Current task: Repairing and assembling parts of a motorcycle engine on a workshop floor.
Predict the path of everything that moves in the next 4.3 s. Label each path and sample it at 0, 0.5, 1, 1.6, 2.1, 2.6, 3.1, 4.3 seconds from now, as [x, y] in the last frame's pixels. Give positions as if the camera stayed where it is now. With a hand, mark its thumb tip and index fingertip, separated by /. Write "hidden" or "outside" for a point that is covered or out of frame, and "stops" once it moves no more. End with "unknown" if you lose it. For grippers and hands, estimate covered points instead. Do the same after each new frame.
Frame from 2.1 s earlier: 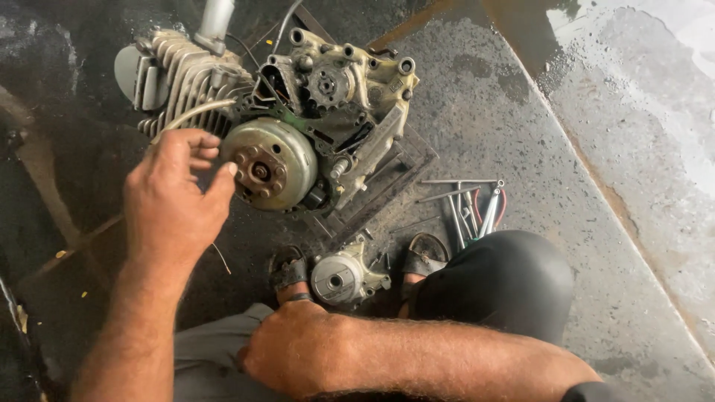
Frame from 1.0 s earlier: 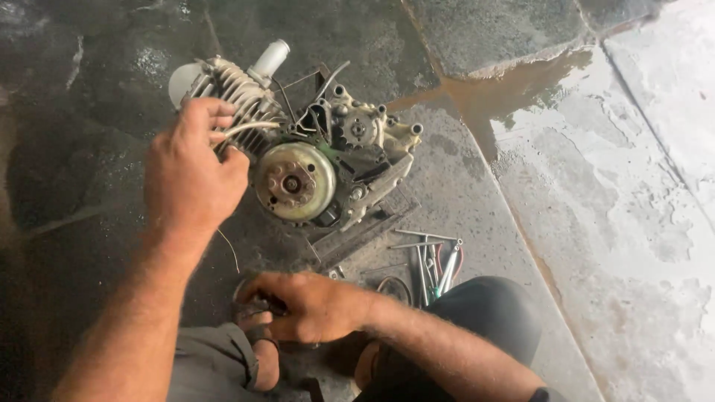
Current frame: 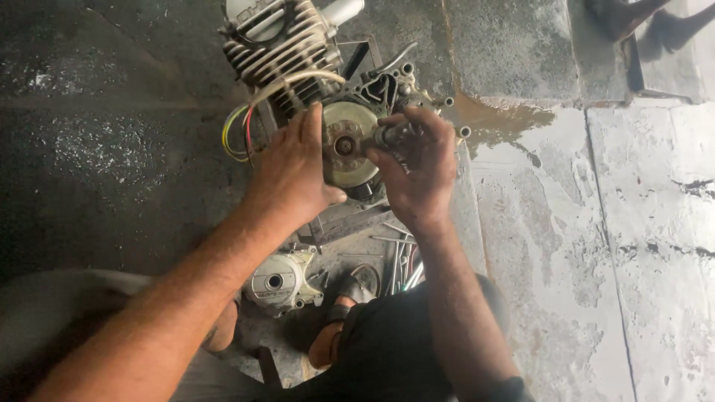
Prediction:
metal flywheel puller tool: [394, 137] [366, 130] [347, 143] [347, 145] [359, 142] [344, 143] [354, 140] [357, 138]
left hand: [341, 198]/[312, 105] [354, 190]/[309, 108] [355, 193]/[306, 106] [354, 188]/[318, 103] [355, 184]/[325, 100] [352, 159]/[352, 123] [362, 157]/[357, 126] [369, 153]/[359, 126]
right hand: [371, 157]/[409, 113] [356, 144]/[383, 103] [349, 153]/[354, 112] [345, 152]/[356, 113] [352, 160]/[364, 111] [403, 145]/[420, 71] [435, 136]/[459, 79] [403, 142]/[401, 99]

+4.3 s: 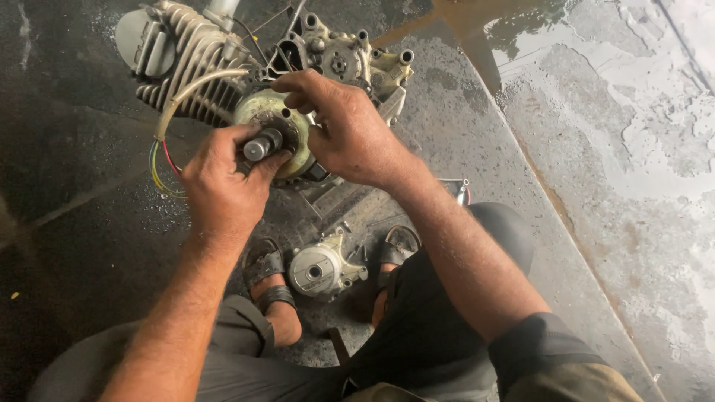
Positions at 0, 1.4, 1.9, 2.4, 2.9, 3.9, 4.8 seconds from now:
left hand: [286, 152]/[257, 132] [279, 160]/[259, 128] [296, 155]/[252, 142] [290, 163]/[255, 139] [292, 159]/[255, 135] [290, 161]/[267, 132] [303, 159]/[258, 149]
right hand: [315, 124]/[279, 84] [313, 137]/[285, 96] [308, 133]/[294, 91] [303, 131]/[295, 85] [301, 132]/[293, 86] [305, 130]/[299, 82] [302, 137]/[293, 90]

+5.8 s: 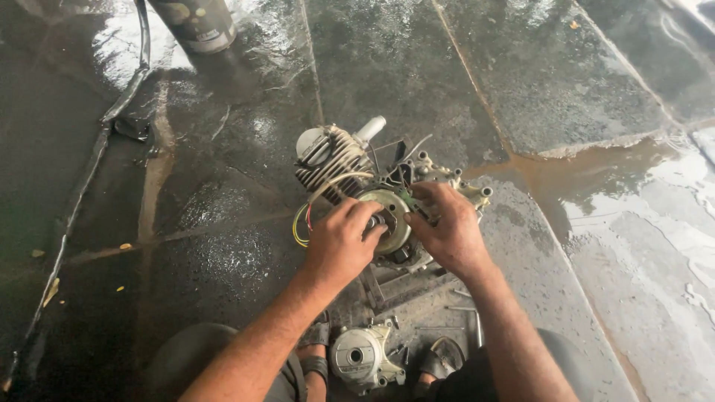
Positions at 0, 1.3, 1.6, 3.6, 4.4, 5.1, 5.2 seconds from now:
metal flywheel puller tool: [371, 223] [379, 220] [387, 222] hidden [365, 226] stops
left hand: [384, 228]/[378, 207] [385, 231]/[378, 208] [377, 231]/[389, 214] [324, 221]/[327, 201] [368, 242]/[361, 213] [362, 235]/[377, 212] [356, 240]/[361, 206]
right hand: [407, 217]/[416, 186] [400, 231]/[402, 199] [398, 232]/[401, 201] [380, 251]/[383, 216] [386, 246]/[384, 214] [385, 246]/[387, 211] [384, 248]/[383, 215]

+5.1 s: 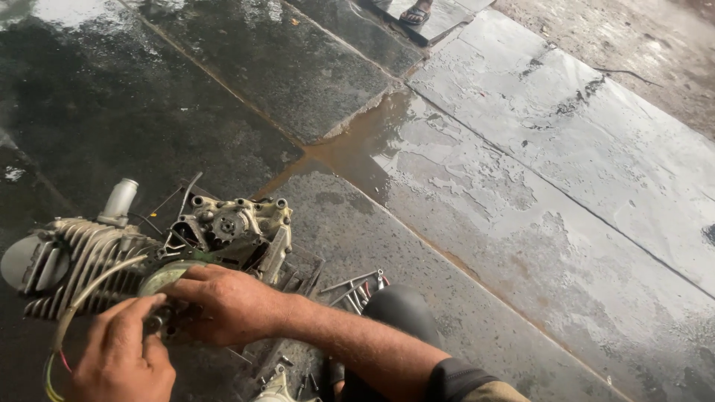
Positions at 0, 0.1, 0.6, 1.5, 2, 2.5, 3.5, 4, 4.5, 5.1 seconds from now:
metal flywheel puller tool: [155, 320] [155, 324] [157, 336] [161, 327] [159, 335] [169, 322] [163, 328] [152, 326] [152, 330] [157, 324]
left hand: [151, 336]/[156, 300] [147, 345]/[130, 304] [184, 341]/[155, 303] [186, 318]/[161, 308] [187, 319]/[170, 306] [188, 314]/[177, 304] [174, 334]/[159, 309] unknown
right hand: [179, 336]/[160, 298] [178, 339]/[156, 306] [174, 344]/[134, 331] [170, 341]/[132, 330] [165, 360]/[131, 325] [168, 346]/[144, 318] [158, 363]/[135, 314] [152, 354]/[128, 315] [154, 353]/[134, 328] [158, 346]/[154, 321]

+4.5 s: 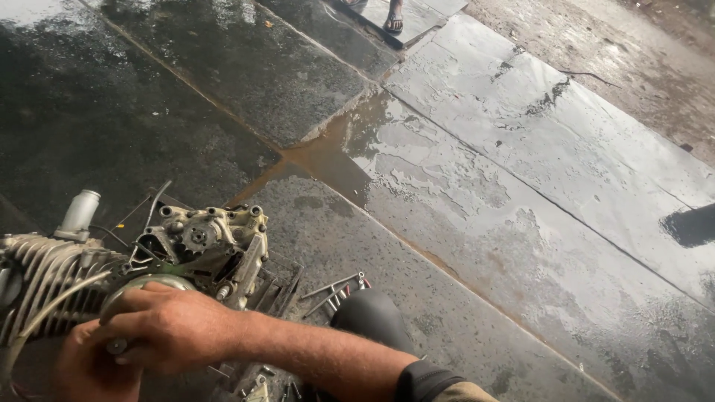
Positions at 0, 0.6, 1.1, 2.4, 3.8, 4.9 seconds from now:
left hand: [111, 401]/[104, 388] [143, 336]/[129, 322] [143, 332]/[125, 323] [142, 334]/[133, 321] stops
right hand: [120, 368]/[98, 342] [125, 360]/[121, 334] [125, 365]/[93, 339] [125, 360]/[102, 340] [117, 373]/[115, 327] [123, 362]/[109, 340]

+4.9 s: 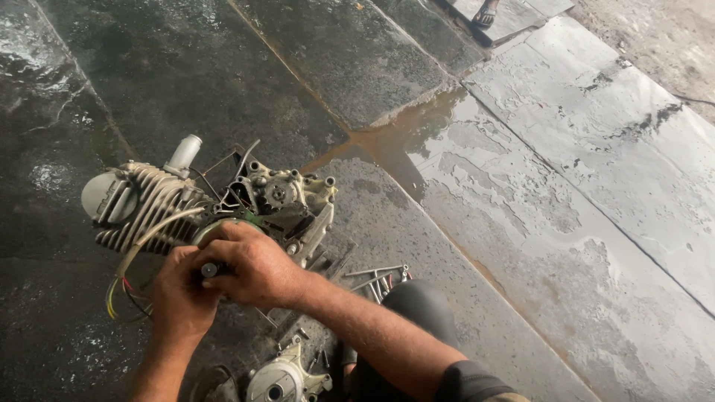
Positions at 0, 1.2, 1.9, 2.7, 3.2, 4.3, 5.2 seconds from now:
metal flywheel puller tool: [210, 269] [226, 259] stops
left hand: [222, 267]/[214, 254] [239, 259]/[227, 245] [239, 258]/[229, 234] [238, 257]/[227, 245] [239, 257]/[231, 248] [248, 270]/[230, 236] [254, 261]/[233, 238]
right hand: [207, 289]/[199, 266] [222, 275]/[216, 254] [216, 288]/[199, 243] [219, 277]/[221, 256] [215, 279]/[224, 257] [263, 279]/[242, 209] [255, 283]/[239, 206]

